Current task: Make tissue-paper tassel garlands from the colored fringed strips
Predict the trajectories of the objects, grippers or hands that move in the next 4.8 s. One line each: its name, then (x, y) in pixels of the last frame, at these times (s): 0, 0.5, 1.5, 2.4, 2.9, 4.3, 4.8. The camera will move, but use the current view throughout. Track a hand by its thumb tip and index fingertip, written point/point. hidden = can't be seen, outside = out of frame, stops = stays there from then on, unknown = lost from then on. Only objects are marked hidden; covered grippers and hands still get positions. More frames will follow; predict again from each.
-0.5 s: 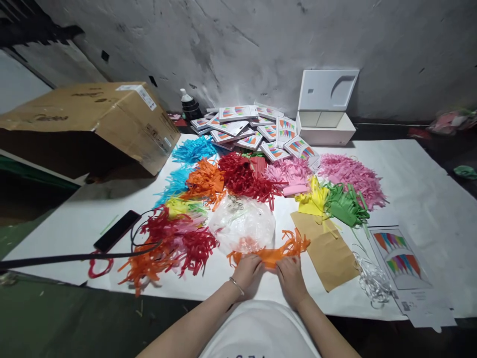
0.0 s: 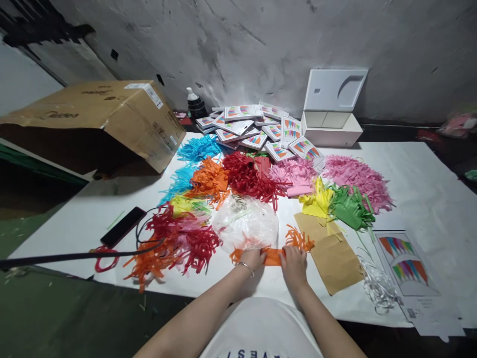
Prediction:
left hand: (264, 253)/(262, 255) (263, 257)/(262, 255) (265, 268)/(268, 268) (263, 263)/(264, 259) (258, 256)/(257, 259) (260, 258)/(264, 258) (265, 259)/(265, 270)
right hand: (282, 251)/(282, 250) (277, 266)/(274, 265) (280, 266)/(274, 267) (273, 260)/(271, 262) (282, 257)/(279, 258) (278, 252)/(277, 256) (272, 260)/(267, 262)

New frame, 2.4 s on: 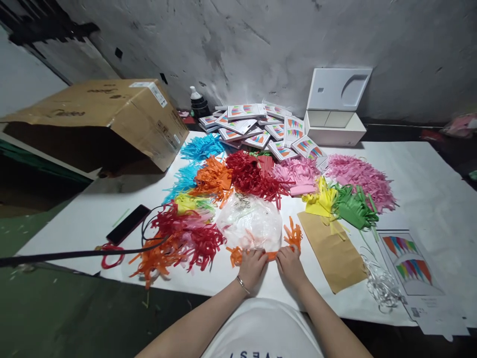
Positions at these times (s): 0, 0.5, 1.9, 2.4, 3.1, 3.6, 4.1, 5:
orange tissue tassel: (271, 256) (272, 256) (273, 254) (270, 259) (243, 272) (240, 246) (242, 237) (230, 272)
left hand: (267, 261)/(268, 257) (262, 254)/(261, 257) (264, 257)/(268, 256) (270, 257)/(269, 267) (255, 264)/(256, 267) (237, 220)/(241, 222) (246, 221)/(247, 222) (239, 252)/(240, 251)
right hand: (277, 258)/(275, 260) (286, 255)/(283, 257) (282, 250)/(281, 254) (276, 258)/(272, 260) (258, 271)/(249, 263) (243, 231)/(242, 241) (252, 227)/(250, 235) (244, 254)/(241, 259)

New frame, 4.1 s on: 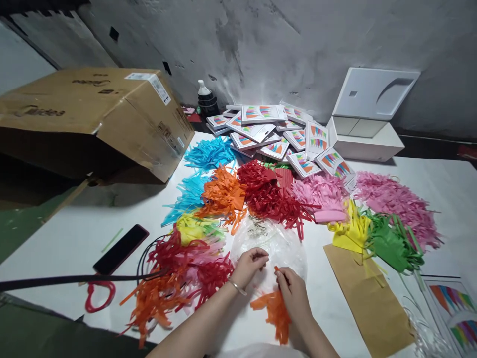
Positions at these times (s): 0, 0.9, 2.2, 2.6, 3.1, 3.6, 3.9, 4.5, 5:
orange tissue tassel: (277, 306) (282, 338) (282, 337) (276, 299) (226, 298) (198, 292) stops
stack of blue fringed tissue strips: (188, 197) (188, 197) (188, 197) (188, 197) (188, 197) (188, 195) (193, 190) (212, 245) (238, 339)
pile of orange fringed tissue strips: (223, 195) (223, 195) (223, 195) (223, 195) (223, 195) (226, 185) (231, 185) stops
left hand: (268, 258)/(269, 258) (277, 339)/(276, 331) outside outside (193, 287)/(203, 285) (199, 207)/(201, 200) (174, 193)/(179, 191) (195, 269)/(198, 249) (232, 328)/(244, 314)
right hand: (279, 273)/(275, 281) (283, 339)/(278, 346) outside outside (226, 291)/(220, 277) (233, 198)/(234, 187) (237, 196)/(239, 186) (202, 276)/(184, 269) (236, 333)/(240, 330)

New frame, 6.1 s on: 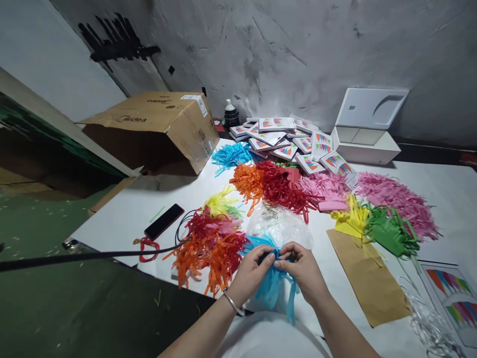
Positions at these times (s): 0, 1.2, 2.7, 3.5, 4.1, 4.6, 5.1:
stack of blue fringed tissue strips: (271, 268) (262, 264) (268, 266) (272, 270) (271, 266) (272, 263) (245, 212)
left hand: (274, 254)/(278, 253) (254, 253)/(257, 255) (263, 257)/(268, 257) (265, 260)/(269, 256) (261, 264)/(265, 263) (259, 264)/(263, 263) (207, 194)/(212, 196)
right hand: (276, 261)/(282, 255) (261, 210)/(262, 205) (270, 259)/(271, 256) (277, 254)/(276, 261) (283, 247)/(281, 253) (283, 252)/(281, 252) (345, 241)/(343, 245)

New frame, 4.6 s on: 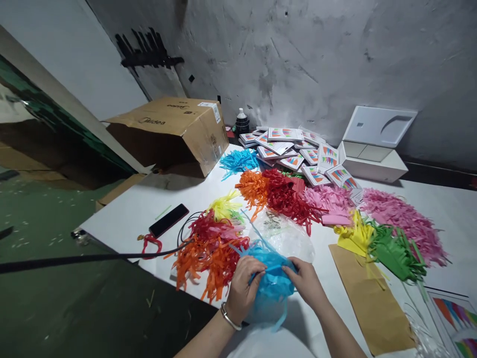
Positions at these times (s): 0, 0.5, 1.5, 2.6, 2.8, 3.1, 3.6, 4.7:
stack of blue fringed tissue strips: (271, 273) (249, 219) (243, 202) stops
single blue fringed tissue strip: hidden (331, 249) (303, 268) (370, 310) (360, 304) (316, 292) (306, 295) (301, 291)
left hand: (260, 274)/(265, 273) (215, 198)/(219, 200) (307, 295)/(306, 271) (353, 327)/(350, 327) (331, 296)/(328, 298) (294, 289)/(299, 281) (301, 322)/(311, 308) (297, 304)/(297, 310)
right hand: (284, 264)/(283, 263) (348, 258)/(346, 262) (329, 284)/(318, 265) (413, 327)/(399, 309) (392, 329)/(376, 310) (325, 314)/(317, 302) (321, 326)/(311, 308) (317, 314)/(312, 314)

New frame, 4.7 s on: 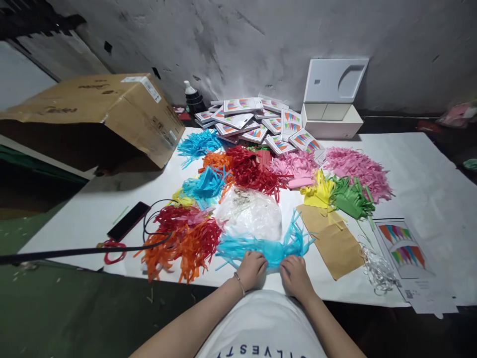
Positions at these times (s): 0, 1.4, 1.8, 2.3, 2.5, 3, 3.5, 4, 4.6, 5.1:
left hand: (267, 263)/(268, 267) (266, 251)/(266, 258) (265, 243)/(263, 248) (263, 243)/(262, 241) (268, 253)/(271, 250) (263, 255)/(266, 256) (262, 249)/(262, 251) (261, 242)/(258, 246) (262, 249)/(265, 250) (260, 243)/(258, 247)
right hand: (282, 266)/(279, 267) (280, 254)/(277, 258) (279, 243)/(279, 244) (276, 252)/(272, 252) (274, 253)/(272, 251) (278, 255)/(273, 255) (279, 245)/(278, 249) (276, 244)/(274, 245) (272, 247)/(269, 249) (276, 242)/(277, 244)

